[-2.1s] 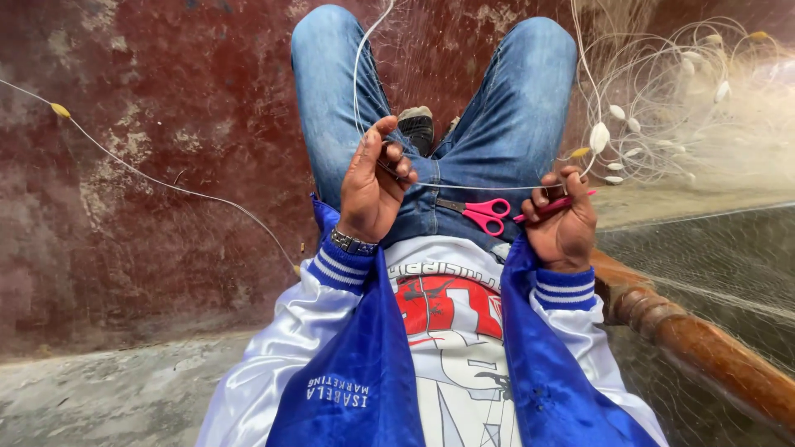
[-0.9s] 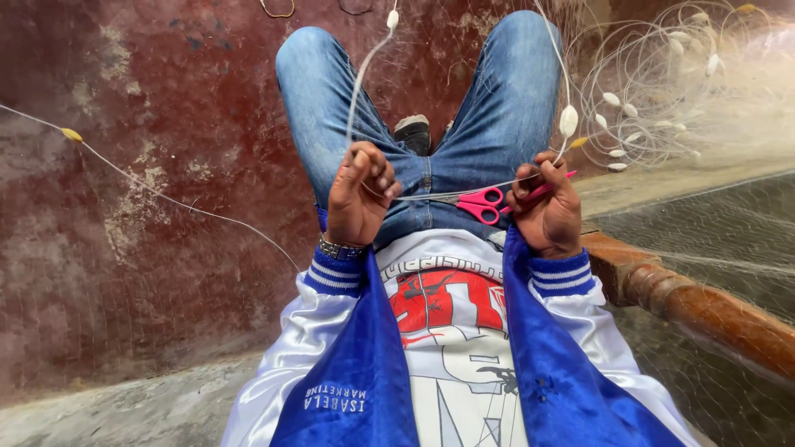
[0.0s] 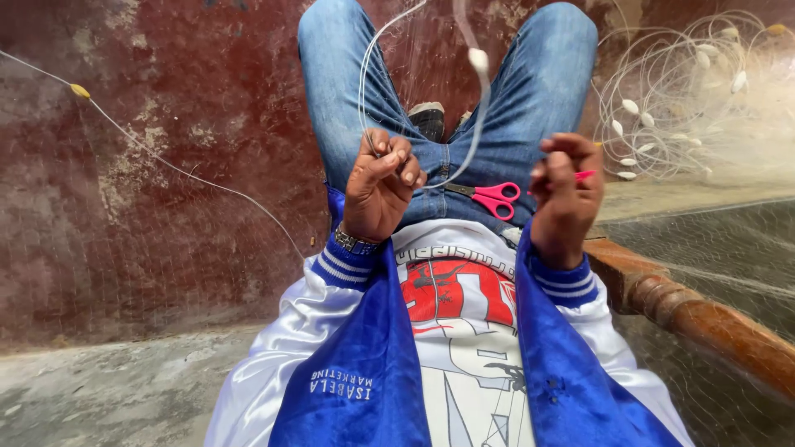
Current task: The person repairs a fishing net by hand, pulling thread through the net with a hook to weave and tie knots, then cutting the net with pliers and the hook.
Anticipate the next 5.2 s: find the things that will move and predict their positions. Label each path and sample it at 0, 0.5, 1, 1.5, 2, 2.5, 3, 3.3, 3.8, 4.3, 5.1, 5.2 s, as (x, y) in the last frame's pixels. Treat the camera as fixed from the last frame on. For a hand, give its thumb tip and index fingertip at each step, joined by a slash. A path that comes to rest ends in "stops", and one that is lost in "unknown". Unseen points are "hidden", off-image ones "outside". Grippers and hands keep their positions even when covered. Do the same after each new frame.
pink netting needle: (574, 179) (477, 183) (493, 190) (485, 197) (473, 204) (456, 128) (503, 143) (467, 142) (520, 141) (531, 172) (535, 186) (532, 186)
fishing net with white float line: (462, 164) (454, 144) (465, 156) (457, 155) (458, 146) (433, 141) (446, 137) (426, 134) (445, 137) (435, 153) (449, 156) (451, 154)
left hand: (396, 158)/(380, 147) (396, 158)/(384, 148) (391, 154)/(399, 128) (381, 134)/(397, 141) (387, 149)/(387, 159) (408, 186)/(391, 190) (398, 176)/(384, 184) (399, 183)/(385, 189) (393, 169)/(379, 177) (394, 185)/(382, 191) (420, 192)/(402, 198) (427, 195)/(408, 198)
right hand: (557, 153)/(561, 142) (433, 174)/(426, 168) (459, 178)/(454, 177) (449, 188)/(446, 186) (440, 191)/(438, 189) (449, 69)/(405, 93) (492, 112)/(481, 111) (456, 97)/(425, 89) (538, 102)/(517, 101) (562, 128)/(543, 129) (551, 146)/(532, 150) (547, 147)/(526, 149)

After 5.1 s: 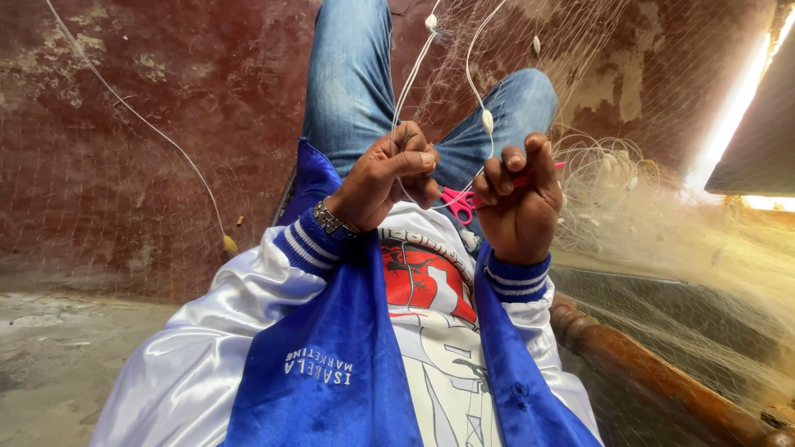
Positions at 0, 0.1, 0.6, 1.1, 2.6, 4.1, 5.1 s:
pink netting needle: (527, 179) (523, 180) (516, 181) (513, 184) (510, 154) (466, 185) (489, 181)
fishing net with white float line: (466, 130) (466, 130) (467, 130) (466, 125) (455, 115) (446, 108) (447, 97)
left hand: (432, 154)/(411, 157) (435, 161)/(414, 161) (432, 160)/(409, 159) (426, 153)/(403, 155) (409, 157)/(387, 156) (400, 151)/(378, 154) (402, 130)/(394, 129)
right hand: (547, 149)/(535, 145) (543, 150)/(529, 144) (537, 153)/(523, 146) (534, 155)/(520, 148) (526, 115)/(510, 105) (424, 175)/(456, 163) (450, 179)/(483, 166)

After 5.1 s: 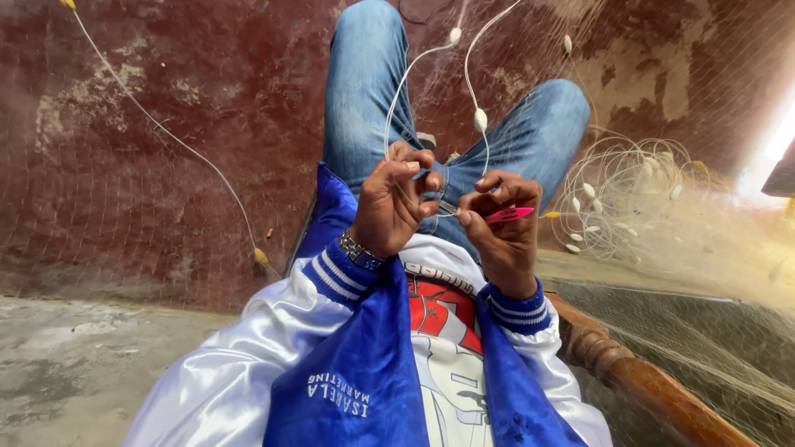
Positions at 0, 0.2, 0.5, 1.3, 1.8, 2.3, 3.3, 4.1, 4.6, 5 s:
pink netting needle: (507, 215) (506, 219) (509, 222) (513, 224) (523, 211) (560, 194) (604, 211) (685, 246) (493, 208) (489, 219)
fishing net with white float line: (462, 129) (463, 130) (473, 132) (487, 126) (490, 118) (474, 111) (497, 118) (483, 125) (470, 115) (464, 110)
left hand: (417, 163)/(409, 161) (432, 162)/(431, 160) (445, 154)/(462, 150) (428, 179)/(414, 162) (433, 175)/(410, 168) (427, 173)/(403, 160) (465, 185)/(441, 171) (449, 178)/(429, 163) (447, 181)/(422, 165) (446, 181)/(420, 167)
right hand: (466, 213)/(501, 200) (464, 219)/(499, 206) (466, 221)/(501, 207) (466, 226)/(501, 207) (484, 217)/(515, 194) (598, 187)/(570, 155) (625, 212)/(597, 218) (741, 260)/(697, 267) (459, 187)/(461, 171) (462, 181)/(461, 178)

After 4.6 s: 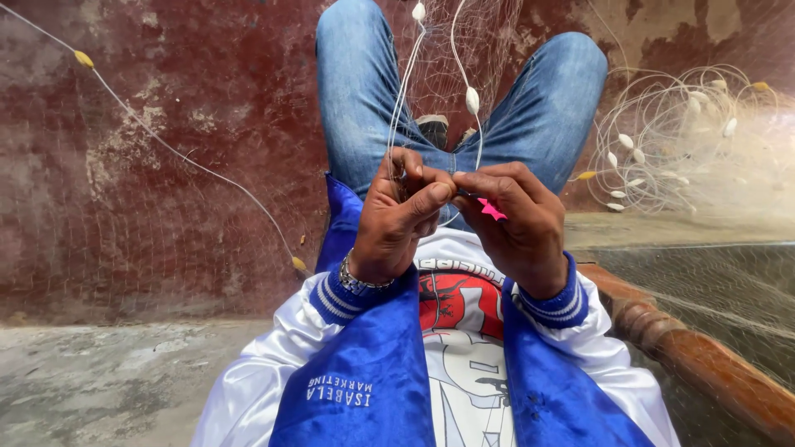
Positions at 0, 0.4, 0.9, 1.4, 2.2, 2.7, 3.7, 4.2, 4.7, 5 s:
pink netting needle: (493, 209) (489, 222) (500, 130) (558, 162) (540, 190) (532, 186) (448, 170) (494, 233) (481, 179) (700, 254)
fishing net with white float line: (455, 112) (447, 108) (446, 97) (446, 106) (438, 103) (443, 102) (431, 99) (427, 97) stops
left hand: (444, 184)/(416, 171) (442, 184)/(414, 173) (439, 182)/(419, 173) (425, 169)/(408, 166) (435, 177)/(413, 171) (446, 179)/(410, 172) (458, 176)/(415, 179) (441, 173)/(399, 173) (446, 181)/(401, 181) (444, 179)/(395, 181)
right hand: (455, 191)/(453, 176) (456, 185)/(453, 183) (457, 121)/(459, 117) (516, 155)/(516, 149) (494, 177)/(501, 169) (488, 173)/(493, 163) (463, 194)/(454, 149) (499, 242)/(483, 233) (480, 186)/(459, 168) (710, 272)/(685, 240)

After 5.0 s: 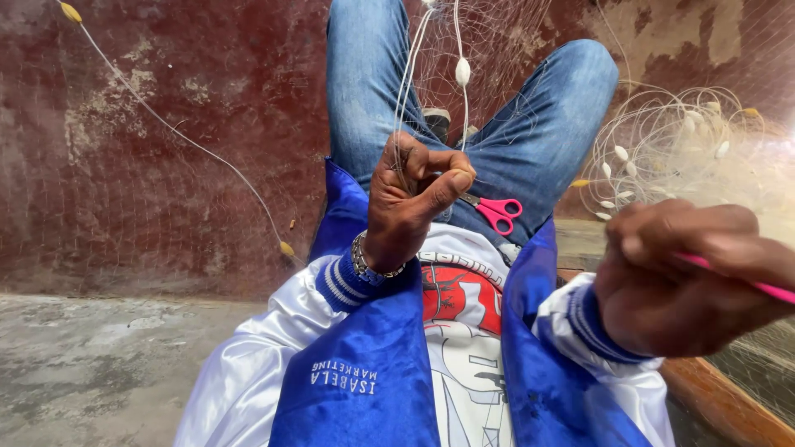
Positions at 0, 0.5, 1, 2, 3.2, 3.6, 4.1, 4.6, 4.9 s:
pink netting needle: (733, 274) (483, 301) (556, 261) (472, 206) (547, 139) (558, 183) (500, 197) (530, 176) (545, 170)
fishing net with white float line: (453, 89) (455, 88) (459, 96) (474, 111) (453, 109) (470, 86) (475, 105) (455, 100) (458, 103)
left hand: (464, 176)/(413, 174) (481, 194)/(432, 186) (442, 172)/(422, 163) (468, 181)/(469, 175) (447, 169)/(453, 166) (441, 148)/(444, 146) (423, 156)/(430, 164) (425, 168)/(429, 173) (450, 180)/(429, 179)
right hand: (742, 294)/(717, 259) (469, 301)/(472, 274) (532, 245)/(516, 239) (458, 206)/(469, 184) (530, 138)/(509, 134) (541, 177)/(529, 171) (480, 199)/(476, 195) (532, 181)/(534, 160) (553, 164)/(555, 157)

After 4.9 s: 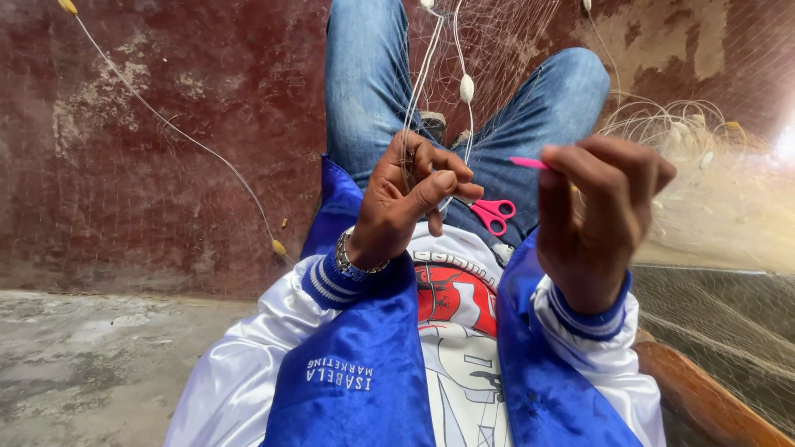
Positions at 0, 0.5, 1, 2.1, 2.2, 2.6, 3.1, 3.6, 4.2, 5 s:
pink netting needle: (542, 165) (461, 180) (483, 235) (661, 240) (659, 234) (689, 242) (676, 261) (719, 283) (545, 215) (517, 248)
fishing net with white float line: (457, 99) (465, 103) (465, 95) (481, 112) (480, 112) (476, 108) (464, 99) (472, 103) (451, 90) (450, 85)
left hand: (448, 175)/(427, 174) (464, 192)/(442, 181) (457, 177)/(432, 170) (409, 162)/(422, 170) (406, 164)/(419, 172) (413, 171)/(426, 179) (427, 200)/(434, 174) (425, 203)/(443, 176) (428, 183)/(418, 167) (427, 176)/(409, 173)
right hand: (550, 159)/(551, 153) (454, 180)/(463, 164) (494, 236)/(476, 232) (686, 250)/(667, 236) (687, 242)/(669, 228) (721, 252)/(695, 236) (693, 270)/(674, 259) (746, 297)/(721, 287) (531, 229)/(518, 200) (503, 260)/(473, 236)

